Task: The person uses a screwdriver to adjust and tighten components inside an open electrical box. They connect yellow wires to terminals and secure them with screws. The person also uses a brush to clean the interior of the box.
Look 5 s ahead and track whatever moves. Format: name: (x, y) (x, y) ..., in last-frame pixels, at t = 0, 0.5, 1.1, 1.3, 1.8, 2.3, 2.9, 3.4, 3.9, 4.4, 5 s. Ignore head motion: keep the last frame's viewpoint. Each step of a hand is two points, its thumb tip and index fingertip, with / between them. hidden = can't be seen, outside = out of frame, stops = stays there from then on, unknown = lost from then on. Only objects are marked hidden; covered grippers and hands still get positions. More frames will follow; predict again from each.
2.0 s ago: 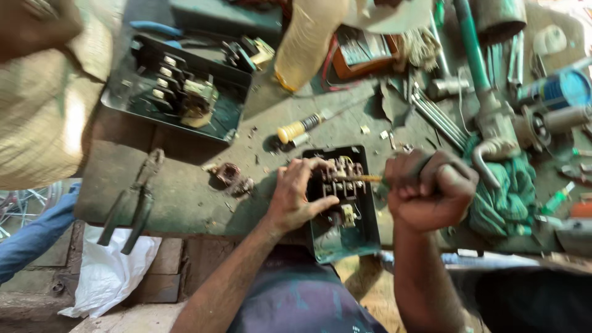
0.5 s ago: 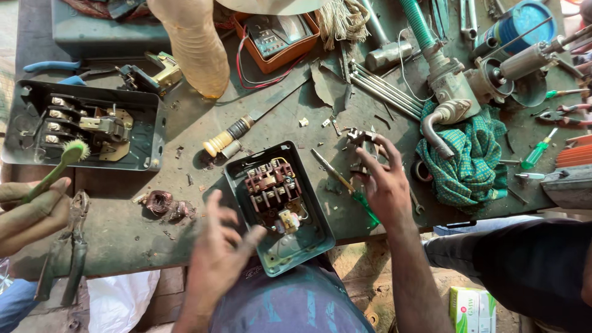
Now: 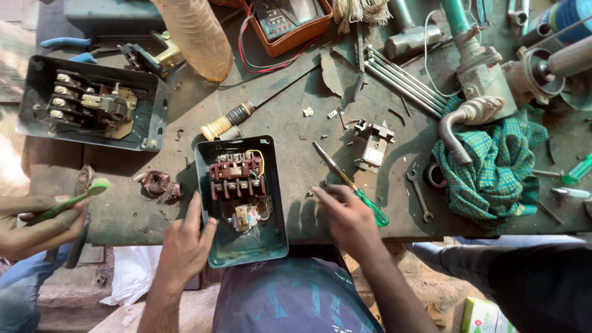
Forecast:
small open electrical box with maroon contactor: (241, 201) (242, 197) (242, 197) (242, 197) (272, 199) (282, 203) (278, 203) (278, 204) (271, 202) (245, 194) (248, 195)
left hand: (214, 219)/(199, 193) (276, 218)/(286, 215) (251, 230)/(257, 236) (237, 216)/(242, 222) (266, 239)/(256, 251) (270, 259)/(263, 257) (268, 260)/(264, 254) (268, 260)/(264, 255) (264, 254)/(260, 249) (261, 216)/(261, 202) (263, 210)/(254, 201)
right hand: (324, 209)/(315, 192) (286, 215)/(279, 209) (251, 243)/(253, 238) (241, 244)/(244, 241) (266, 215)/(269, 211) (270, 219)/(273, 212) (266, 217)/(271, 211) (270, 216)/(274, 211) (273, 215)/(275, 206) (279, 217)/(274, 204) (269, 217)/(269, 209)

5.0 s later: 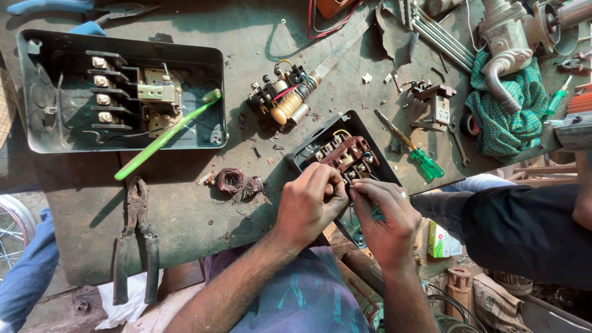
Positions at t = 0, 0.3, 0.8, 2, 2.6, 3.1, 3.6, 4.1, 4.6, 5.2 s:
green-handled screwdriver with yellow-sleeved shaft: (410, 146) (410, 146) (410, 146) (410, 146) (402, 143) (433, 145) (468, 192) (427, 209) (416, 211) (405, 209)
small open electrical box with maroon contactor: (346, 174) (346, 173) (344, 172) (346, 174) (354, 183) (355, 183) (353, 181) (351, 180) (351, 183) (371, 199)
left hand: (344, 186)/(335, 180) (340, 185)/(332, 175) (335, 185)/(329, 175) (331, 182)/(326, 174) (340, 177)/(334, 172) (330, 172)/(325, 165) (324, 173)/(326, 154) (342, 184)/(344, 163) (343, 186)/(348, 162) (361, 186)/(377, 143)
right hand: (356, 191)/(360, 183) (349, 189)/(352, 183) (348, 191)/(347, 184) (340, 181)/(349, 178) (415, 167)/(432, 151) (453, 160)/(464, 149) (508, 217)/(531, 200) (455, 228)/(486, 216) (415, 225)/(470, 217) (376, 218)/(439, 203)

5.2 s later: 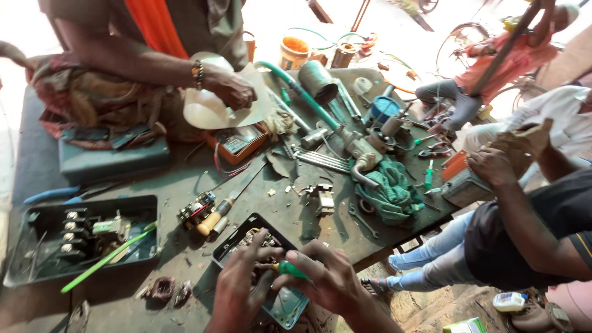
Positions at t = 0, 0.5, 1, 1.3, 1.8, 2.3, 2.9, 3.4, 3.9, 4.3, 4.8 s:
green-handled screwdriver with yellow-sleeved shaft: (286, 268) (289, 265) (332, 243) (324, 255) (301, 254) (287, 255) (290, 262) (292, 259) (299, 259) (294, 259) (294, 262)
left hand: (273, 270)/(262, 229) (271, 273)/(260, 223) (257, 251)/(256, 226) (275, 267)/(272, 245) (274, 269)/(274, 249) (264, 263)/(278, 253) (264, 260)/(278, 256) (259, 260)/(274, 258) (259, 258)/(277, 255) (261, 260)/(275, 256) (266, 261)/(278, 255)
right hand: (275, 286)/(289, 250) (282, 280)/(288, 252) (331, 244)/(352, 226) (340, 261)/(369, 241) (318, 268)/(336, 247) (323, 273)/(327, 245) (330, 283)/(335, 262) (331, 280)/(335, 260) (334, 274)/(331, 262) (329, 277)/(330, 265) (324, 278)/(330, 272)

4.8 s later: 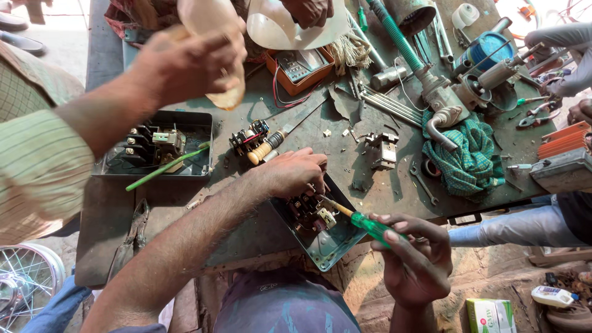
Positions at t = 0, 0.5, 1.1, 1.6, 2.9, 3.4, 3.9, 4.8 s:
green-handled screwdriver with yellow-sleeved shaft: (360, 220) (358, 217) (381, 229) (392, 191) (365, 177) stops
left hand: (311, 201)/(324, 198) (308, 198)/(323, 199) (310, 198)/(328, 199) (305, 199)/(329, 195) (320, 198)/(336, 181) (319, 190)/(317, 184) (327, 194)/(328, 194) (291, 177)/(298, 171)
right hand: (376, 236)/(385, 232) (377, 242)/(386, 228) (403, 239)/(426, 232) (406, 201)/(432, 203) (320, 200)/(313, 190) (323, 191)/(326, 183) (336, 197)/(334, 189) (333, 203)/(336, 197)

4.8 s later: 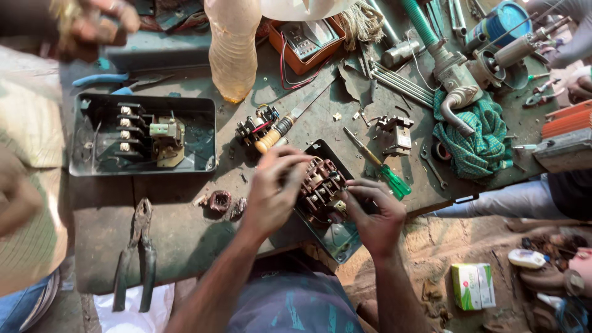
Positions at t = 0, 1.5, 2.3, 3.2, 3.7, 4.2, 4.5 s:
small open electrical box with maroon contactor: (328, 201) (317, 194) (321, 199) (327, 202) (325, 204) (318, 203) (319, 204)
left hand: (303, 167)/(309, 161) (278, 238)/(283, 236) (279, 242)/(283, 239) (322, 172)/(310, 168) (333, 164)/(315, 149) (179, 187)/(162, 188) (130, 253)/(117, 251)
right hand: (345, 192)/(348, 186) (344, 199)/(349, 191) (340, 192)/(350, 191) (330, 187)/(340, 181) (330, 183)/(338, 176) (326, 179)/(339, 178) (327, 179)/(340, 182)

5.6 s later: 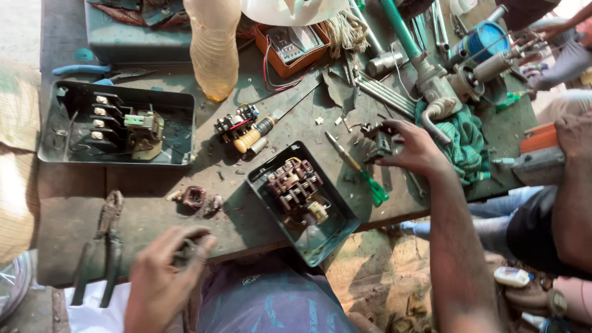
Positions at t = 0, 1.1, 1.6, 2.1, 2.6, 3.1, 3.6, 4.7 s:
brown and metal contact carrier assembly: (379, 143) (364, 212) (367, 231) (372, 245) (370, 213) (372, 214) (370, 211) (322, 151)
left hand: (211, 242)/(204, 230) (357, 205)/(346, 181) (338, 239)/(332, 195) (351, 307)/(376, 252) (309, 217)/(312, 210) (317, 210)/(305, 209) (307, 205)/(303, 204) (302, 232)/(261, 173)
right hand: (375, 164)/(378, 122) (364, 225)/(359, 180) (391, 256)/(366, 192) (384, 266)/(392, 223) (375, 248)/(388, 194) (374, 245)/(385, 197) (371, 239)/(382, 193) (327, 218)/(303, 165)

